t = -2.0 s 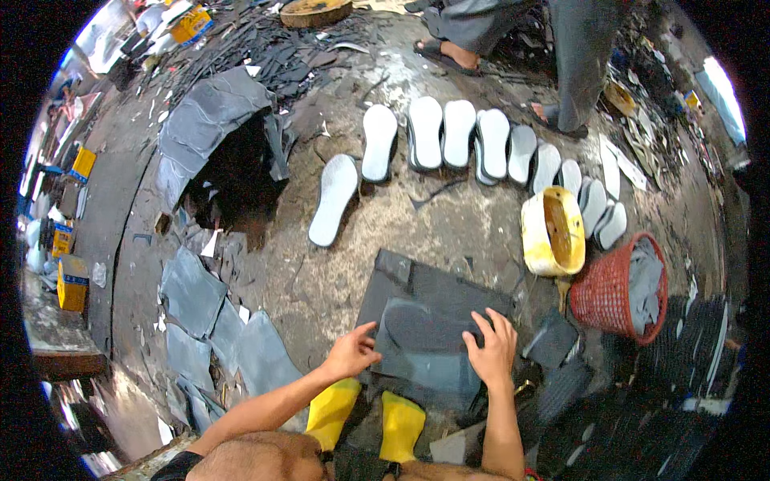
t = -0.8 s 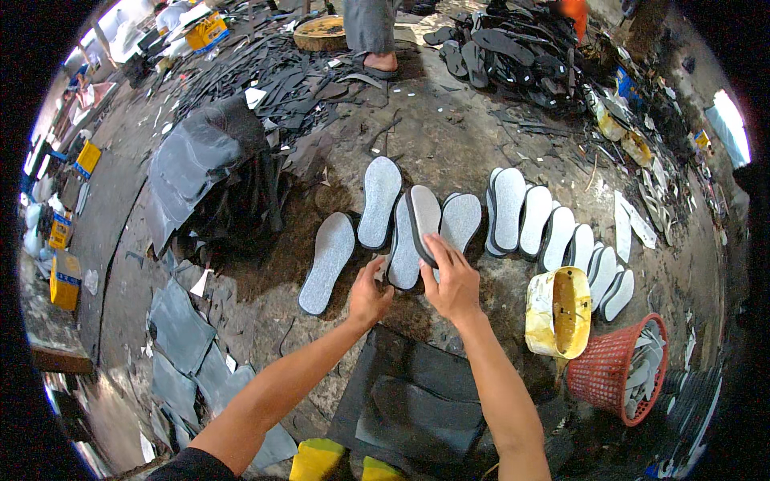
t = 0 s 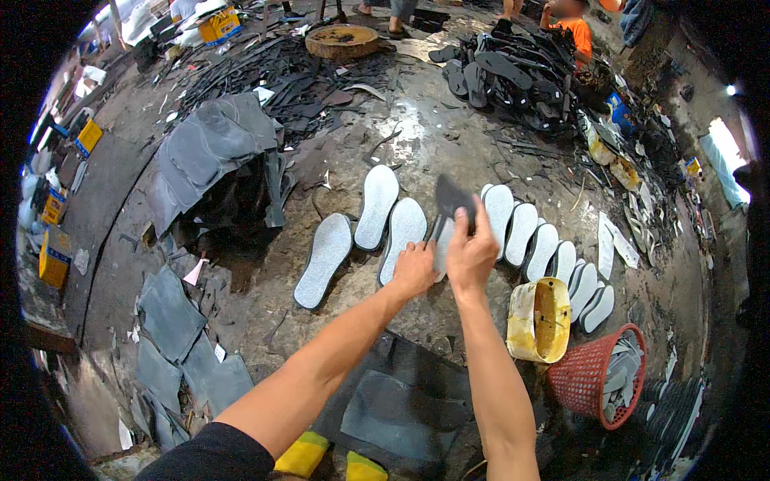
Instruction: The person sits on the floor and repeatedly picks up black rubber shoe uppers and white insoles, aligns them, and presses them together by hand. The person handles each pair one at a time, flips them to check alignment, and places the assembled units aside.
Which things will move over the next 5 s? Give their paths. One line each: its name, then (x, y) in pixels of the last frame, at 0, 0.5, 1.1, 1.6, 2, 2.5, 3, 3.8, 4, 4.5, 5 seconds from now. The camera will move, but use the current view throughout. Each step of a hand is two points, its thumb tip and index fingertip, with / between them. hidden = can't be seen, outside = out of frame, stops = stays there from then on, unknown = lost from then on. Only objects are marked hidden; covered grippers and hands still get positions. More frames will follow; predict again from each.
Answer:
grey-black rubber sheet with sole outlines: (404, 418) (404, 418) (404, 418) (404, 418) (404, 418) (422, 424) (465, 420) (423, 443) (412, 452) (400, 454) (402, 426)
black and white shoe sole: (455, 202) (528, 269) (411, 430) (399, 429) (406, 432) hidden hidden hidden (437, 421) hidden hidden
left hand: (439, 273)/(432, 243) (457, 334)/(459, 294) (359, 412)/(355, 404) (349, 408)/(346, 398) (377, 439)/(393, 428) (391, 415)/(412, 420) (400, 442)/(415, 419) (383, 464)/(405, 429) (372, 463)/(393, 429) (376, 466)/(392, 436) (354, 412)/(368, 410)
right hand: (464, 209)/(477, 194) (474, 327)/(499, 300) (459, 435)/(472, 420) (441, 439)/(453, 425) (442, 438)/(459, 426) (475, 455)/(463, 433) (473, 459)/(505, 422) (484, 433)/(507, 419) (482, 445)/(495, 446) (472, 436)/(476, 438) (442, 448)/(465, 414)

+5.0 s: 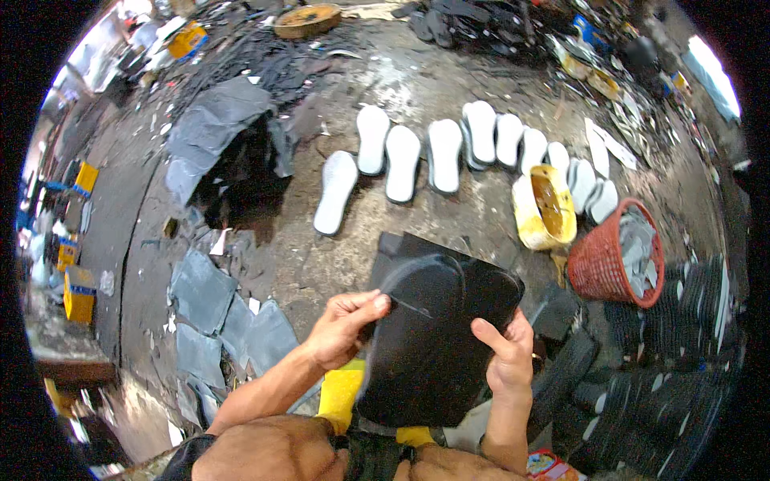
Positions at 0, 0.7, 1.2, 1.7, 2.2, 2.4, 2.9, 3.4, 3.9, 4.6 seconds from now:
grey-black rubber sheet with sole outlines: (436, 331) (214, 128) stops
grey-black rubber sheet with sole outlines: (273, 346) (273, 346) (304, 377) (438, 288) (440, 312) (433, 311) stops
left hand: (382, 303)/(396, 303) (192, 212)/(189, 206) (297, 379)/(308, 366) (364, 283)/(387, 295) (381, 329)/(377, 323) (365, 341)/(358, 334) (350, 329)/(346, 315) (341, 338)/(339, 324) (352, 342)/(350, 326) (356, 343)/(353, 325)
right hand: (473, 326)/(488, 290) (448, 326)/(466, 298) (355, 373)/(332, 336) (473, 325)/(479, 312) (477, 336)/(489, 321) (494, 310)/(512, 292) (496, 138)/(505, 122) (568, 204)/(596, 209) (566, 204)/(594, 195) (571, 211)/(596, 224)

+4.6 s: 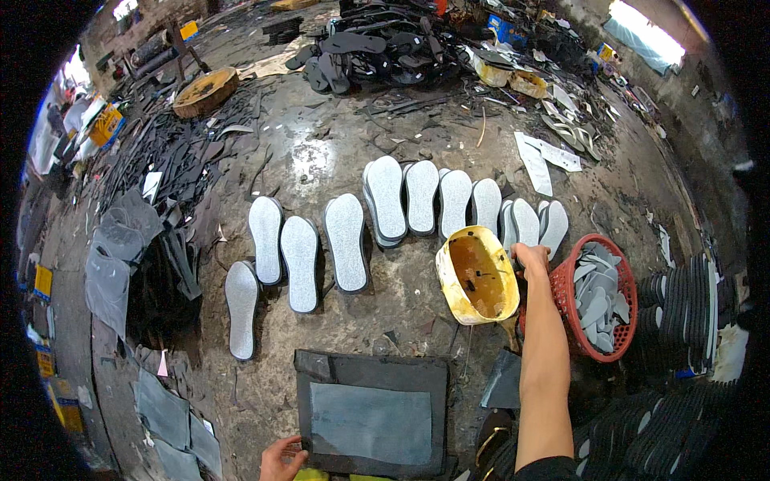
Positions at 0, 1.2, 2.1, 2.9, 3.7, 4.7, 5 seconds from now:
grey-black rubber sheet with sole outlines: (371, 423) (371, 423) (371, 423) (371, 423) (369, 423) (335, 425) (338, 422)
black and white shoe sole: (525, 226) (465, 315) (376, 438) (381, 439) hidden hidden hidden
left hand: (306, 455)/(299, 438) (305, 416)/(310, 396) (318, 435)/(316, 425) (361, 452)/(368, 437) (307, 449)/(330, 424) (310, 449)/(327, 424) (309, 442)/(331, 421)
right hand: (514, 253)/(547, 255) (422, 349)/(413, 305) (426, 444)/(434, 427) (420, 445)/(432, 427) (398, 459)/(407, 437) outside outside

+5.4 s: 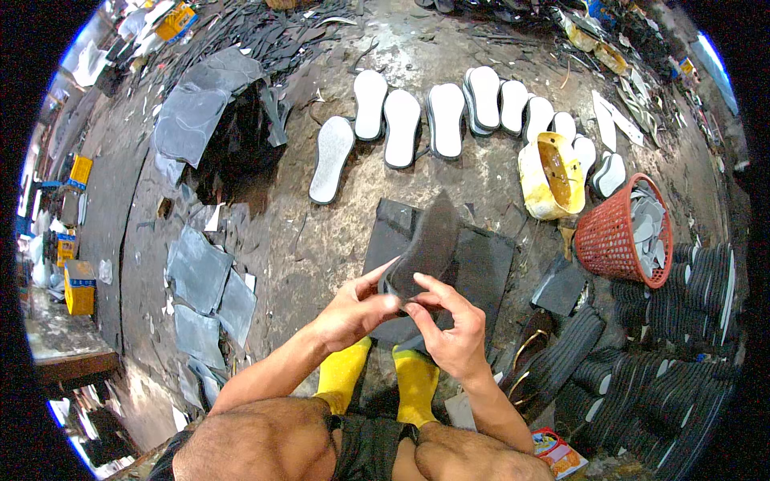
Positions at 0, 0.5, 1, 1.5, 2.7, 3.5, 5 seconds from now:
grey-black rubber sheet with sole outlines: (428, 247) (465, 245) (440, 286) (446, 293) (424, 277) (424, 277) (439, 301)
black and white shoe sole: (395, 279) (363, 243) (378, 233) (556, 266) (430, 308) (436, 307) hidden
left hand: (393, 297)/(407, 264) (317, 281)/(319, 245) (313, 283)/(329, 247) (403, 326)/(408, 292) (375, 311)/(371, 306) (413, 329)/(420, 311) (418, 344)/(435, 305)
right hand: (420, 302)/(419, 291) (519, 260)/(524, 252) (425, 340)/(441, 307) (591, 296)/(616, 278) (479, 311)/(487, 291) (475, 311)/(485, 295) (477, 275)/(496, 242)

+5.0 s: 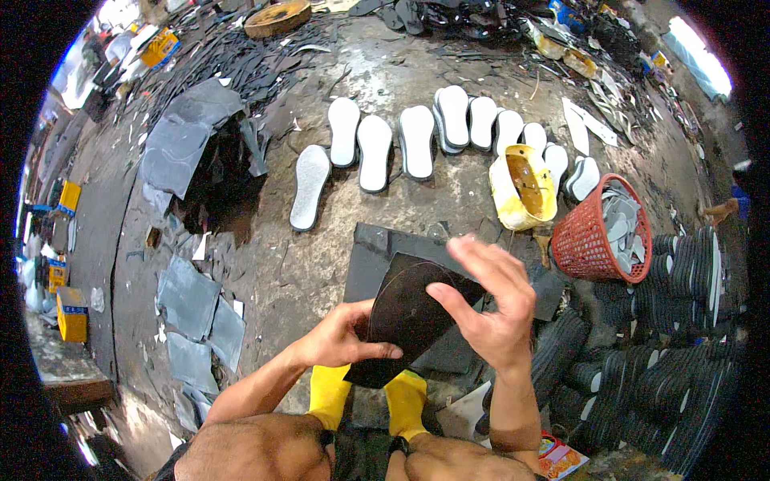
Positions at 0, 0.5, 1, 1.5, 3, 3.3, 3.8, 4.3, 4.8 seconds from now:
grey-black rubber sheet with sole outlines: (411, 315) (406, 330) (385, 337) (439, 298) (416, 308) stops
black and white shoe sole: hidden hidden hidden (440, 272) (415, 268) stops
black and white shoe sole: (454, 115) (454, 115) (454, 115) (454, 115) (456, 113) (457, 136) (557, 47) (457, 276) (417, 323)
stack of black and white soles: (448, 124) (448, 124) (448, 124) (448, 124) (450, 131) (448, 149) (452, 171) stops
left hand: (397, 357)/(411, 320) (391, 368)/(403, 334) (375, 340)/(385, 305) (362, 271)/(392, 287) (368, 268)/(364, 249) (454, 181)/(437, 162) (449, 217)/(438, 190) (391, 294)/(394, 277) (365, 315)/(362, 307)
right hand: (444, 288)/(460, 255) (448, 286)/(454, 278) (437, 326)/(436, 268) (373, 342)/(388, 325) (463, 137)/(465, 123) (462, 166)/(461, 146) (571, 97)/(584, 100) (545, 250)/(540, 234) (465, 325)/(470, 310)

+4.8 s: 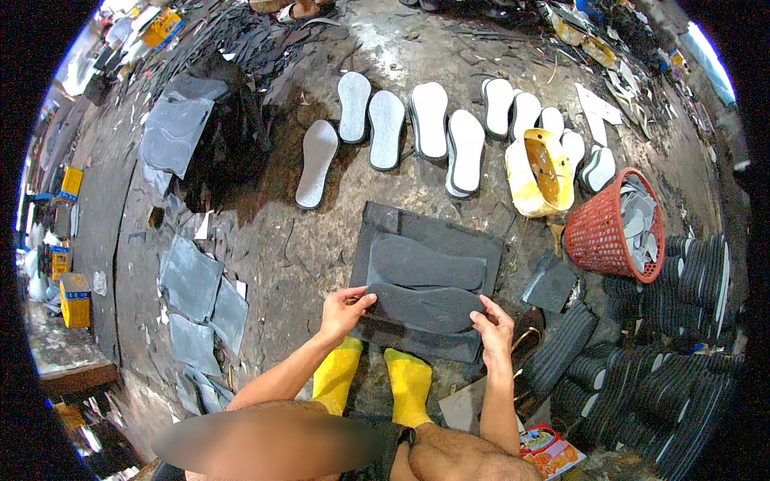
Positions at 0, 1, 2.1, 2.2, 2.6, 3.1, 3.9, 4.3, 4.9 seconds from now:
grey-black rubber sheet with sole outlines: (426, 284) (426, 284) (426, 284) (426, 284) (426, 284) (426, 284) (431, 323) (477, 267) (470, 267)
black and white shoe sole: (428, 262) (428, 262) (428, 262) (428, 262) (428, 262) (428, 262) (434, 293) hidden hidden
black and white shoe sole: (425, 308) (429, 309) (489, 312) (470, 312) (425, 317) (425, 317) (444, 319) hidden hidden
left hand: (372, 298)/(369, 289) (406, 324)/(418, 305) (393, 300)/(408, 270) (392, 294)/(392, 263) (372, 316)/(368, 310) (371, 317)/(366, 311) (410, 338)/(423, 307) (422, 297)/(429, 273) (400, 280)/(425, 278)
right hand: (473, 312)/(480, 297) (487, 310)/(501, 293) (535, 311)/(557, 282) (509, 313)/(531, 286) (473, 315)/(486, 298) (472, 314)/(484, 300) (515, 331)/(507, 325) (483, 312)/(510, 275) (503, 302)/(521, 259)

